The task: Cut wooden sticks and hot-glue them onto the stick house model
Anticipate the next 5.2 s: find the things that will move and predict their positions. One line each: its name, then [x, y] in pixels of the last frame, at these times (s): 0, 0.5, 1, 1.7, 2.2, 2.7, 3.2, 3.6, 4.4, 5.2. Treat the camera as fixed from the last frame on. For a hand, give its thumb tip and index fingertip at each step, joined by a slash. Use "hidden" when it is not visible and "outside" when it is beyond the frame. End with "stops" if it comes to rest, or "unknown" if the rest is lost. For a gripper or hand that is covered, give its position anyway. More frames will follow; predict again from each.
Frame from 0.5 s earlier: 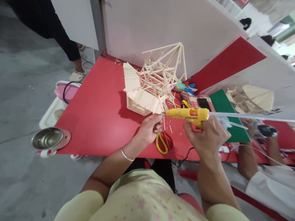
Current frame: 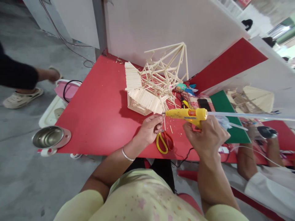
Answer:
yellow hot glue gun: [189, 115] [189, 115] [194, 115] [192, 114] [191, 115] [192, 114] [192, 114] [196, 113] [202, 131] [191, 127]
short wooden stick piece: [163, 116] [163, 116] [163, 115] [162, 116] [163, 116] [162, 116] [161, 117] [163, 117] [160, 124] [162, 123]
left hand: [166, 118]/[162, 119] [166, 118]/[162, 119] [164, 116]/[162, 118] [162, 116]/[162, 116] [164, 116]/[160, 119] [164, 116]/[159, 119] [162, 116]/[156, 123] [168, 121]/[161, 123] [169, 125]/[162, 125] [168, 123]/[161, 126]
right hand: [190, 122]/[196, 123] [190, 122]/[195, 121] [193, 122]/[197, 123] [191, 122]/[197, 125] [191, 123]/[197, 124] [190, 122]/[197, 125] [190, 122]/[196, 123] [192, 120]/[200, 116] [192, 136]/[197, 136] [187, 130]/[182, 130]

